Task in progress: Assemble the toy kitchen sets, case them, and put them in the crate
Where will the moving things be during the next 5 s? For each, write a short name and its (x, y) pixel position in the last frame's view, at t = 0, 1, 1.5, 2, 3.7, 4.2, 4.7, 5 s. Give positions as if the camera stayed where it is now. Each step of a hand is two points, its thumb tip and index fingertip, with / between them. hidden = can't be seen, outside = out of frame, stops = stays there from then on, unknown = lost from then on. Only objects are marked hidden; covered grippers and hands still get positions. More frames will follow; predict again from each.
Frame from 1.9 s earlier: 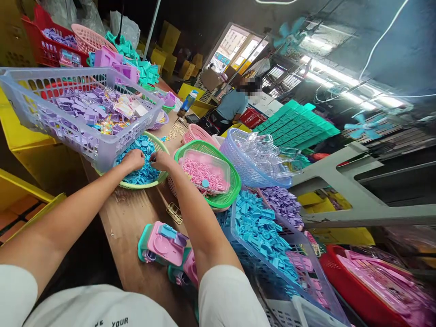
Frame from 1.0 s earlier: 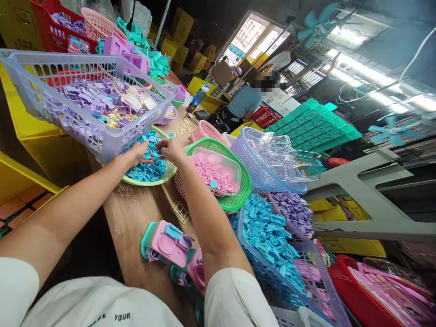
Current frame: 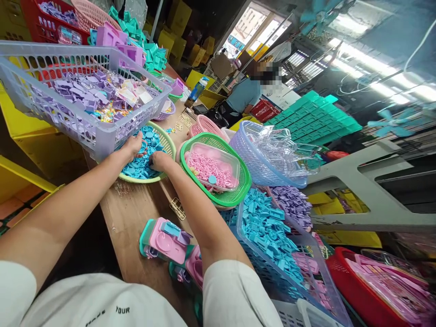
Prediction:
right hand: (152, 166)/(149, 166) (152, 170)/(148, 164) (145, 163)/(142, 160) (147, 146)/(147, 145) (143, 164)/(144, 158) (168, 151)/(169, 150) outside outside

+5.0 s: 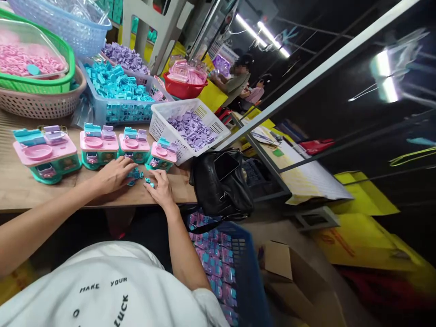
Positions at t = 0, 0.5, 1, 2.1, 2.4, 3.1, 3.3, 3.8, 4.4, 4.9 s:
small blue round knob: (151, 172) (164, 165) (176, 157) stops
blue plastic burner disc: hidden hidden hidden hidden hidden hidden hidden (143, 169) (184, 152) (177, 152)
left hand: (134, 177)/(138, 169) (141, 177)/(146, 174) (170, 165)/(176, 158) (170, 159)/(174, 159) (160, 164)/(167, 161) (133, 175)/(134, 174) (130, 176)/(131, 175) (143, 173)/(144, 167) (185, 151)/(182, 149) (173, 148)/(176, 151)
right hand: (145, 183)/(147, 170) (146, 182)/(145, 175) (174, 160)/(173, 163) (177, 153)/(172, 157) (180, 157)/(176, 157) (140, 179)/(138, 178) (138, 175)/(137, 176) (143, 169)/(141, 169) (183, 155)/(181, 147) (181, 154)/(175, 151)

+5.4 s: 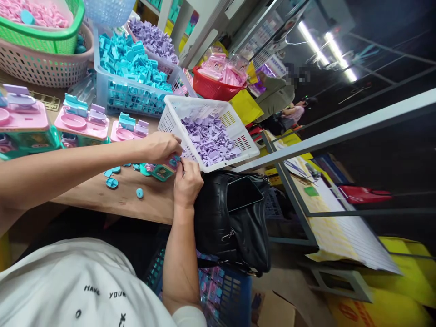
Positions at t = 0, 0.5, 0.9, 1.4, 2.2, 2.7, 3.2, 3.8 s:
small blue round knob: (140, 193) (140, 193) (139, 193) (138, 175) (137, 143) hidden hidden hidden
blue plastic burner disc: (116, 169) (116, 169) (116, 169) (116, 169) (131, 149) (141, 135) (140, 142) (139, 144)
left hand: (172, 154)/(175, 159) (168, 160)/(163, 166) (136, 173)/(141, 175) (118, 147)/(125, 150) (116, 169)/(112, 172) (139, 133)/(138, 136) (137, 138)/(131, 142) (103, 120)/(115, 121)
right hand: (181, 161)/(177, 157) (177, 166)/(172, 161) (140, 194)/(139, 190) (142, 138)/(138, 143) (135, 148)/(131, 143) (147, 137)/(143, 137) (145, 142)/(141, 142) (131, 168)/(128, 169)

